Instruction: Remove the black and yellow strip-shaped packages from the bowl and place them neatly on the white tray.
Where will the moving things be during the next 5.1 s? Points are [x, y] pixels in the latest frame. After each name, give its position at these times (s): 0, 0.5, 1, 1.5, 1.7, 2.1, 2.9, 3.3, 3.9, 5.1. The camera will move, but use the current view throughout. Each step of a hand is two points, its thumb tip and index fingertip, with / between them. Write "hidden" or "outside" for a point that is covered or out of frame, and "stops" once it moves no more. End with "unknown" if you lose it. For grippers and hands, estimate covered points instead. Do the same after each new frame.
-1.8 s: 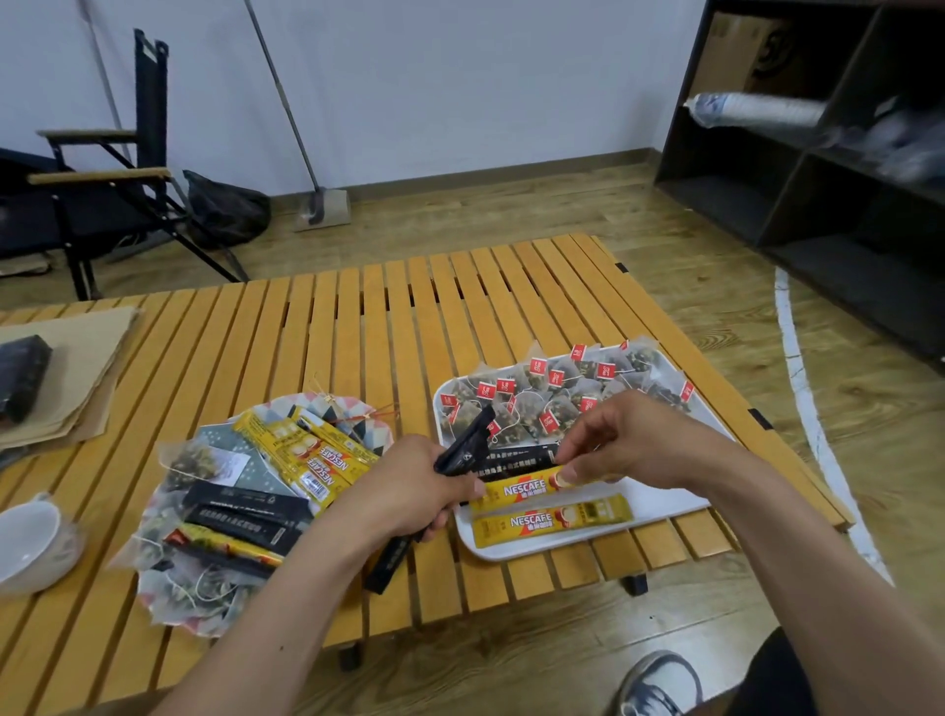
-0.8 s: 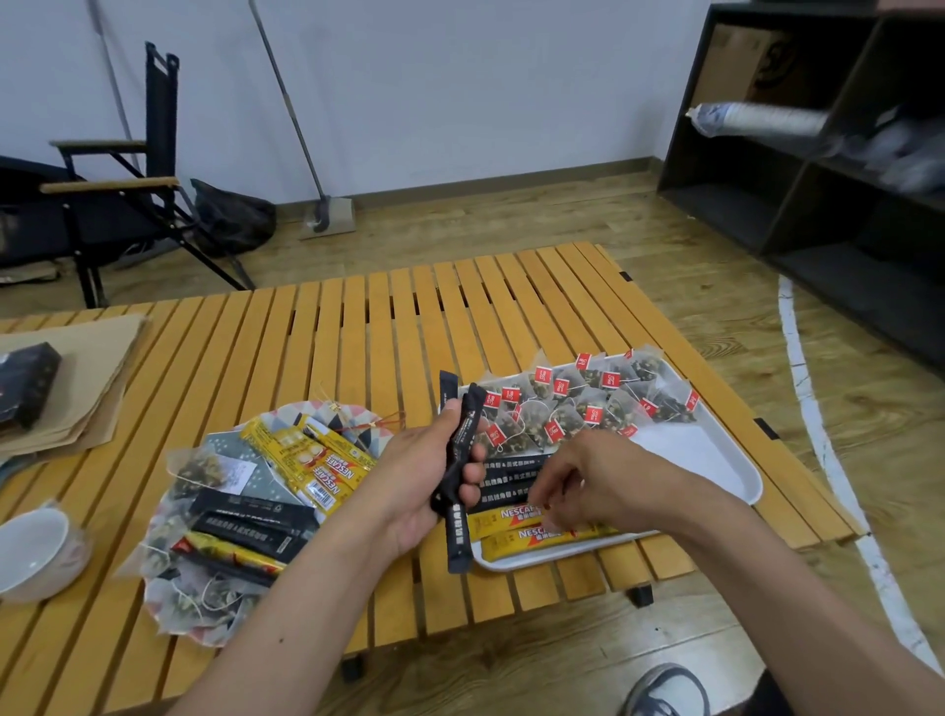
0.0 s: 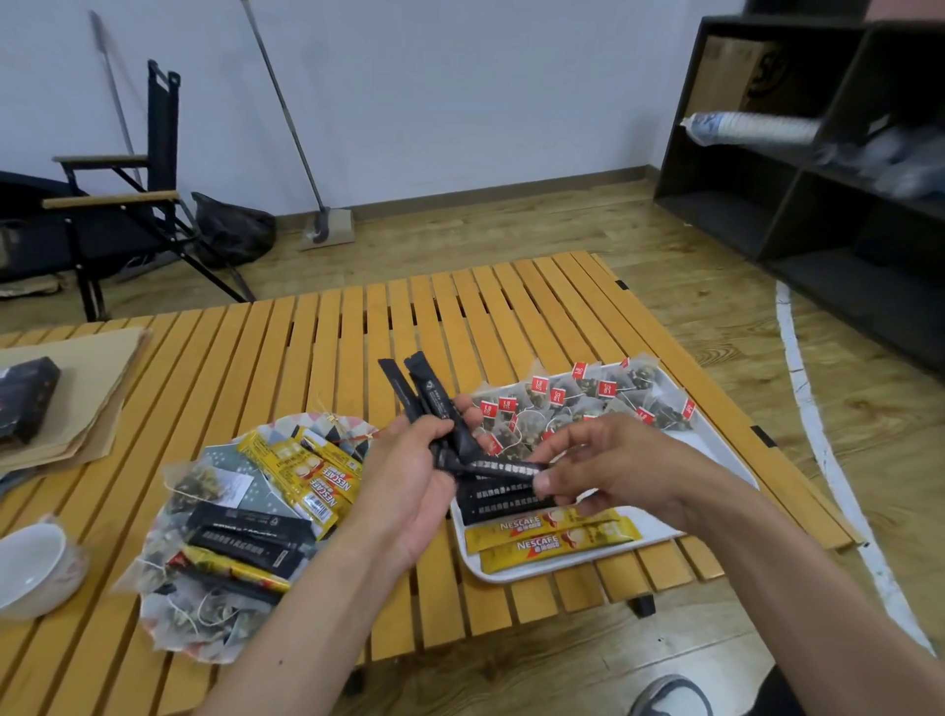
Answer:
black stick packet: [499, 468] [523, 458] [534, 447] [516, 465] [513, 472] [509, 474] [513, 476] [513, 476] [513, 476] hidden
black stick packet: hidden hidden hidden hidden hidden [460, 448] [512, 420] [488, 425] [518, 459] [515, 477]
bunch of black stick packets: [436, 418] [441, 437] [441, 422] [444, 436] [438, 434] [441, 445] [436, 431] [438, 426] [453, 431] [442, 438]
left hand: [450, 420]/[464, 399] [481, 461]/[473, 460] [504, 448]/[475, 443] [468, 464]/[463, 457] [473, 457]/[455, 458] [455, 447]/[472, 452] [473, 436]/[470, 443] [492, 456]/[480, 441] [486, 463]/[489, 452] [478, 453]/[462, 452]
right hand: [540, 492]/[540, 471] [572, 471]/[564, 450] [522, 458]/[526, 428] [564, 463]/[565, 460] [570, 458]/[569, 457] [543, 451]/[568, 462] [557, 390]/[555, 399] [514, 487]/[511, 471] [565, 441]/[560, 425] [576, 474]/[577, 458]

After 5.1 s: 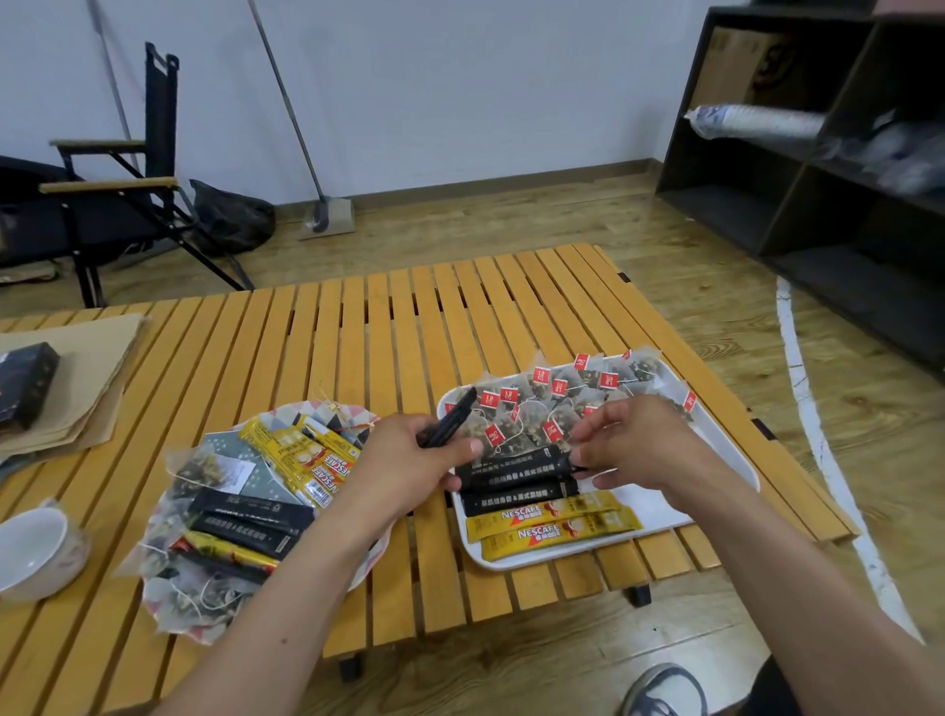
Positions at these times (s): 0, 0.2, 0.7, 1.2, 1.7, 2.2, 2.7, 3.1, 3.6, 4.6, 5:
black stick packet: hidden [463, 413] [499, 452] [516, 424] [528, 439] [572, 454] [549, 421] [523, 490] stops
bunch of black stick packets: [444, 427] [442, 433] [469, 448] [446, 412] [438, 416] [456, 409] [465, 422] [433, 415] [480, 440] [519, 442] [514, 456]
left hand: [480, 442]/[464, 441] [452, 414]/[458, 419] [487, 434]/[496, 432] [478, 420]/[478, 432] [485, 444]/[477, 428] [517, 412]/[496, 426] [519, 469]/[485, 458] [481, 428]/[462, 426] [483, 432]/[491, 427] [497, 459]/[495, 440] [479, 455]/[481, 445]
right hand: [578, 464]/[579, 448] [563, 467]/[573, 453] [539, 421]/[540, 414] [567, 407]/[563, 404] [575, 432]/[580, 411] [540, 456]/[547, 440] [552, 414]/[542, 404] [580, 474]/[589, 472] [558, 425]/[563, 420] [567, 430]/[564, 421] [560, 443]/[571, 445]

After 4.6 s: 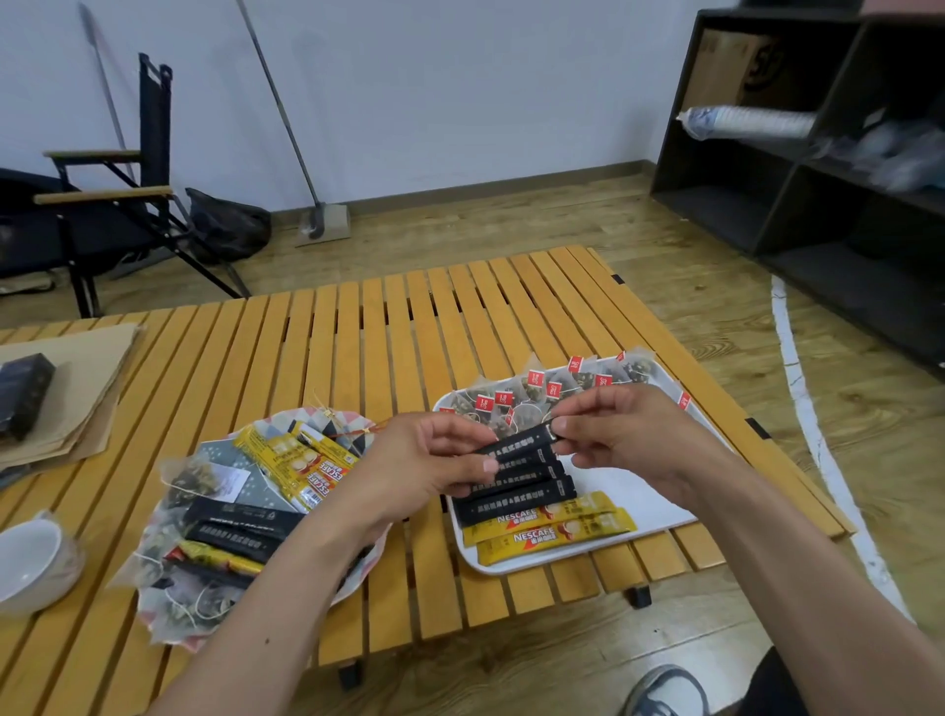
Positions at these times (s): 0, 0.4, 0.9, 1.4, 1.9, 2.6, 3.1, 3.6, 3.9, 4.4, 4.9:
yellow Nescafe stick packet: hidden hidden hidden hidden hidden hidden [534, 442] [550, 467] [550, 513] [537, 477] [540, 513]
bunch of yellow Nescafe stick packets: [300, 465] [300, 465] [300, 465] [219, 476] [227, 476] [351, 460] [422, 424] [423, 435] [440, 435] [441, 466] [424, 455]
left hand: [491, 463]/[489, 444] [473, 459]/[476, 449] [374, 400]/[365, 415] [238, 460]/[246, 475] [247, 471]/[249, 480] [444, 428]/[461, 431] [470, 407]/[458, 429] [480, 446]/[459, 447] [503, 426]/[481, 435] [497, 495]/[471, 481] [469, 428]/[459, 456]
right hand: [560, 432]/[558, 424] [554, 446]/[565, 448] [498, 415]/[514, 422] [276, 507]/[330, 455] [284, 490]/[322, 449] [451, 467]/[454, 435] [564, 420]/[543, 429] [558, 462]/[552, 450] [523, 472]/[521, 441] [572, 473]/[571, 473] [589, 502]/[582, 490]

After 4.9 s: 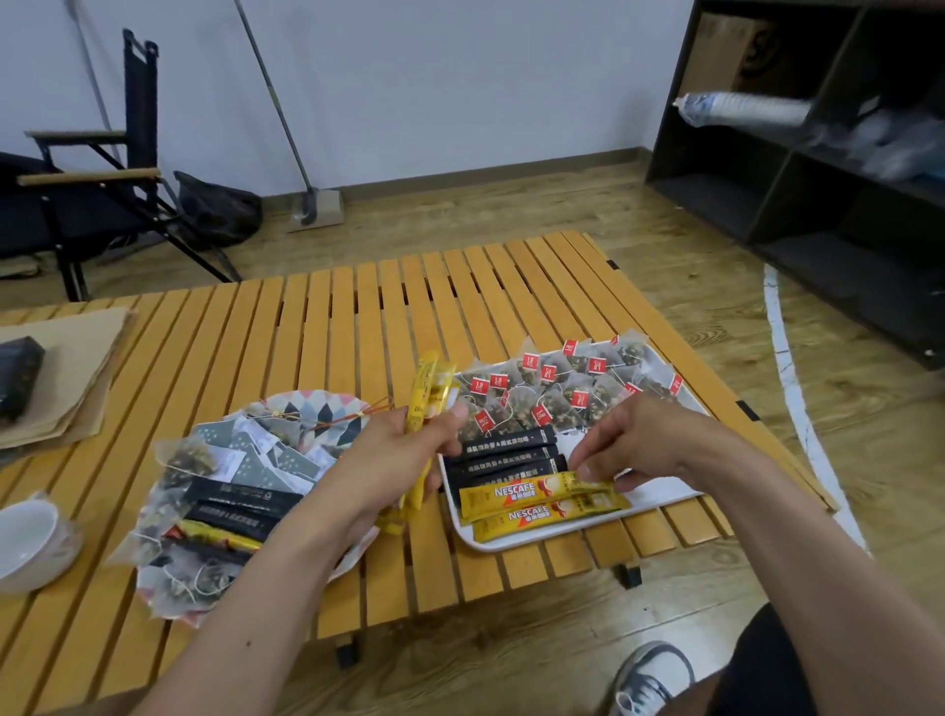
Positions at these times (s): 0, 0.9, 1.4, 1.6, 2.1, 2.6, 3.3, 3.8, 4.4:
yellow Nescafe stick packet: hidden [517, 451] [530, 488] stops
yellow Nescafe stick packet: hidden hidden hidden hidden [487, 444] [501, 435] [527, 474] [527, 474] [518, 479]
bunch of yellow Nescafe stick packets: [421, 428] [438, 446] [452, 444] [470, 451] [494, 449] [454, 430] [450, 428] [472, 447] [468, 431]
left hand: [465, 408]/[454, 436] [487, 464]/[478, 458] [491, 502]/[471, 476] [501, 515]/[481, 483] [516, 470]/[508, 478] [469, 451]/[466, 431] [476, 475]/[461, 452] [498, 510]/[481, 473] [494, 470]/[479, 458]
right hand: [582, 481]/[576, 468] [575, 448]/[568, 438] [602, 501]/[610, 486] [587, 492]/[600, 463] [538, 430]/[522, 385] [564, 414]/[558, 400] [588, 459]/[590, 450] [574, 475]/[574, 462] [554, 431]/[557, 407]

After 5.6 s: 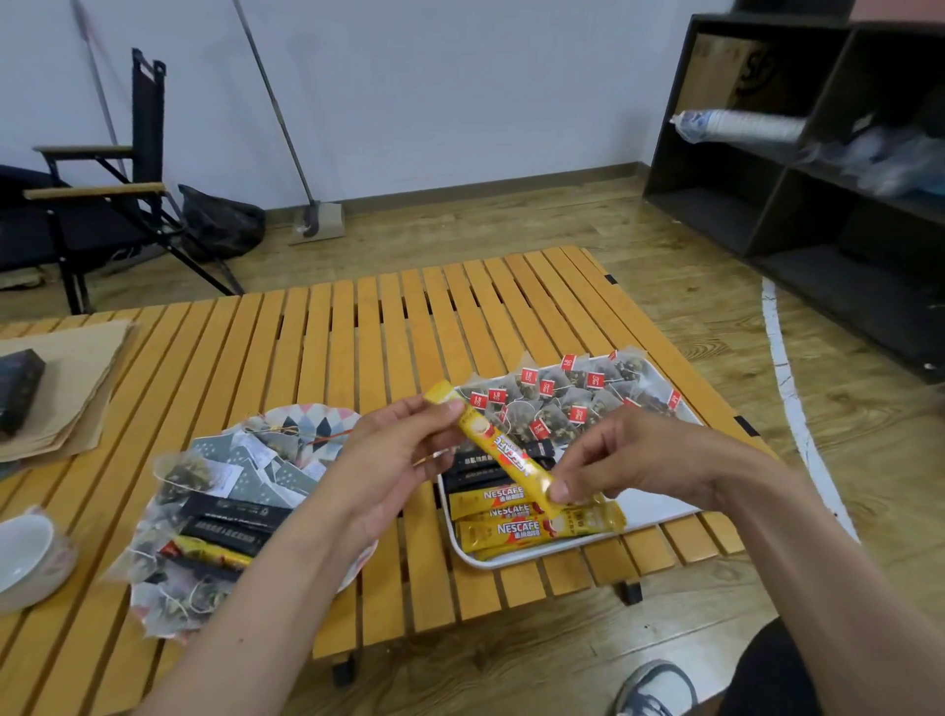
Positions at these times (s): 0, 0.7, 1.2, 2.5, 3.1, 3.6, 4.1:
bunch of yellow Nescafe stick packets: [499, 450] [512, 434] [526, 485] [502, 480] stops
left hand: [466, 412]/[461, 404] [501, 460]/[490, 443] [496, 486]/[494, 471] [396, 447]/[385, 443] [287, 491]/[286, 479] [211, 587]/[255, 494] [219, 583]/[262, 512]
right hand: [556, 490]/[556, 491] [559, 409]/[556, 414] [583, 470]/[579, 463] [450, 466]/[452, 464] [277, 581]/[300, 568] [238, 586]/[257, 516] [279, 565]/[274, 522]

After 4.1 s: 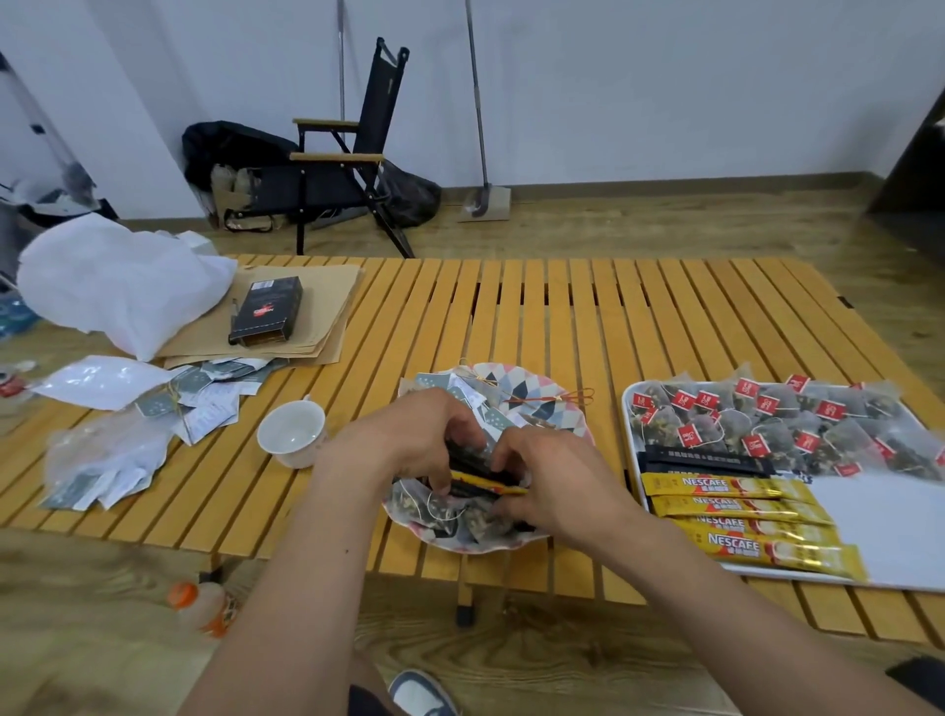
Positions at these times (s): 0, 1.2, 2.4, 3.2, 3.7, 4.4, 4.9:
yellow Nescafe stick packet: [472, 480] [620, 415] [803, 486] [731, 463] [732, 463] [744, 464] [744, 464]
bunch of black stick packets: [470, 464] [575, 367] [700, 399] [666, 410] [686, 414] [742, 427] [696, 405]
left hand: [442, 496]/[479, 449] [554, 396]/[581, 404] [731, 427]/[693, 443] [679, 440]/[661, 442] [699, 454]/[666, 450] [725, 441]/[719, 463] [677, 420]/[687, 436]
right hand: [493, 498]/[492, 460] [673, 390]/[661, 396] [740, 468]/[740, 447] [807, 473]/[816, 462] [780, 463]/[817, 474] [763, 432]/[767, 423] [795, 408]/[796, 395]

